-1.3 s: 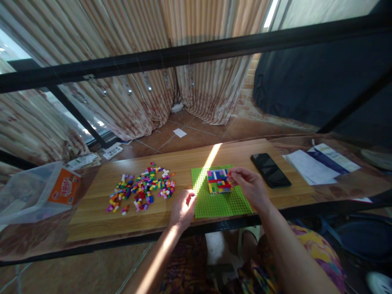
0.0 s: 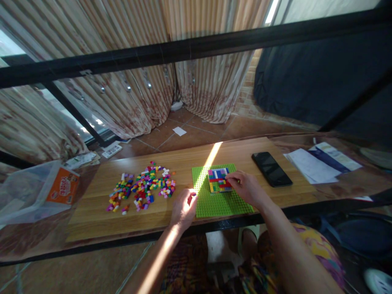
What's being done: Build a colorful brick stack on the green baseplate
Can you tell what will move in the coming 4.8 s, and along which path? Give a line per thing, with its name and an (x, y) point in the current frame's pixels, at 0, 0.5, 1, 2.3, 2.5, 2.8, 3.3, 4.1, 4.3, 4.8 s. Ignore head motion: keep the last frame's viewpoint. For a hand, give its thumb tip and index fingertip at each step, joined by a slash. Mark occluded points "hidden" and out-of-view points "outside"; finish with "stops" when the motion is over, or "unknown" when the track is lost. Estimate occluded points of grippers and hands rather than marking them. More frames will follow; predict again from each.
left hand: (196, 197)/(197, 196) (196, 197)/(197, 196) (196, 197)/(197, 197) (196, 197)/(197, 196) (196, 197)/(197, 196) (197, 197)/(197, 196) (197, 197)/(197, 196) (208, 187)/(210, 182) (210, 186)/(212, 184) (225, 177)/(231, 179)
right hand: (229, 179)/(225, 180) (229, 178)/(225, 181) (228, 179)/(225, 180) (228, 181)/(225, 181) (228, 180)/(225, 181) (229, 180)/(225, 180) (228, 180)/(224, 180) (235, 174)/(230, 175) stops

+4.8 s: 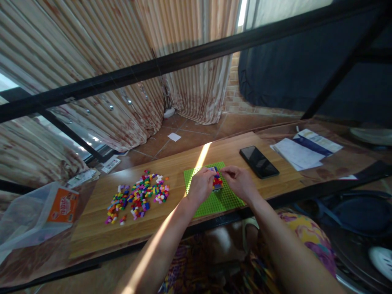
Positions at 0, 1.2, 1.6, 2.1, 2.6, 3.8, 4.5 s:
left hand: (213, 176)/(219, 177) (212, 177)/(215, 178) (213, 177)/(214, 177) (212, 182)/(214, 183) (201, 185)/(205, 177) (184, 198)/(189, 195) (186, 198)/(190, 196)
right hand: (223, 173)/(218, 175) (220, 175)/(216, 176) (221, 176)/(216, 176) (220, 176)/(215, 176) (222, 174)/(218, 175) (215, 175)/(216, 176) (213, 176)/(216, 175)

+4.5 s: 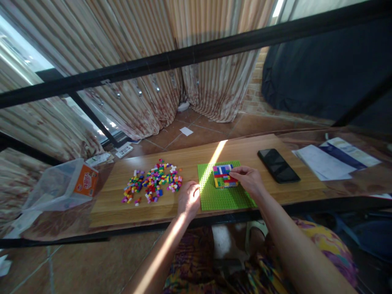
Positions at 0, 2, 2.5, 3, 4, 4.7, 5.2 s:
small pale pink brick: hidden (174, 188) (202, 176) (228, 168) (228, 174) stops
right hand: (229, 172)/(231, 172) (174, 189)/(175, 189) (201, 177)/(203, 178) (231, 171)/(227, 171) (231, 172)/(225, 168) (228, 174)/(230, 171) (228, 174)/(230, 170)

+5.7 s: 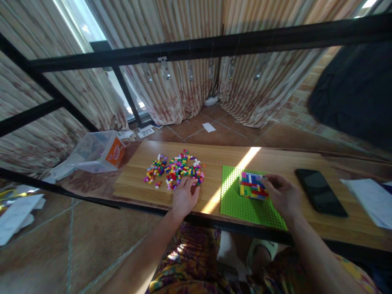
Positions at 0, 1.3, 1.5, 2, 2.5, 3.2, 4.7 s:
small pink brick: (194, 182) (236, 189) (245, 194) (267, 185) (263, 184) (264, 185) hidden
left hand: (197, 188)/(197, 184) (241, 188)/(236, 182) (248, 194)/(242, 186) (219, 189)/(218, 187) (214, 192)/(216, 191) (214, 192)/(217, 193) (247, 192)/(247, 194)
right hand: (262, 179)/(262, 178) (244, 194)/(236, 191) (249, 199)/(242, 199) (271, 187)/(266, 187) (265, 185)/(260, 186) (263, 184)/(266, 184) (257, 192)/(251, 191)

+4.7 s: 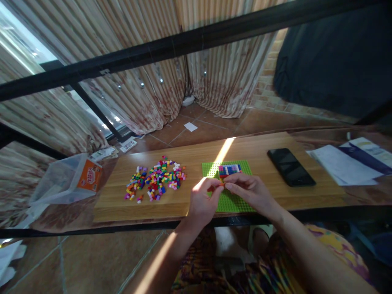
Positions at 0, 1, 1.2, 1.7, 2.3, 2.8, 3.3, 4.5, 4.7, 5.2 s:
small orange brick: (223, 185) (242, 174) (239, 174) (239, 176) (240, 178) (240, 178) hidden hidden hidden hidden
small purple brick: hidden hidden hidden hidden hidden (180, 165) (220, 180) (242, 175) stops
left hand: (221, 188)/(222, 189) (191, 194)/(194, 194) (192, 194)/(194, 194) (192, 194)/(195, 194) (188, 191)/(191, 189) (184, 169)/(185, 168) (220, 183)/(222, 181) (194, 195)/(197, 192) stops
right hand: (227, 186)/(224, 185) (242, 176)/(241, 176) (240, 176)/(240, 176) (238, 176)/(244, 177) (238, 176)/(243, 178) (247, 167)/(250, 172) (240, 179)/(237, 180) (241, 176)/(241, 177) stops

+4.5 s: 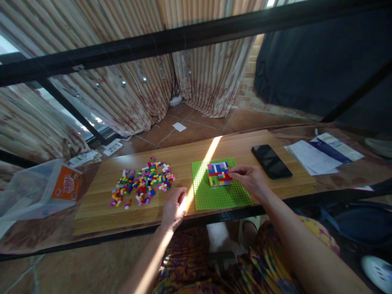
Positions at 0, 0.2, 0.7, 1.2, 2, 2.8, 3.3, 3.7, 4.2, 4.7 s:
small red brick: hidden hidden hidden hidden hidden (172, 175) (191, 189) (215, 192) (221, 194) (241, 170)
left hand: (184, 195)/(187, 192) (186, 195)/(189, 193) (187, 195)/(190, 194) (187, 196)/(190, 194) (185, 195)/(188, 193) (175, 180)/(177, 179) (197, 187)/(198, 188) (217, 192)/(213, 196) (220, 196)/(216, 200) (186, 188)/(187, 186)
right hand: (228, 173)/(228, 174) (227, 174)/(227, 175) (227, 173)/(228, 173) (226, 173)/(228, 172) (226, 171)/(228, 172) (230, 169)/(230, 171) (223, 176)/(221, 175) (217, 195)/(214, 195) (224, 197)/(221, 195) (239, 169)/(237, 169)

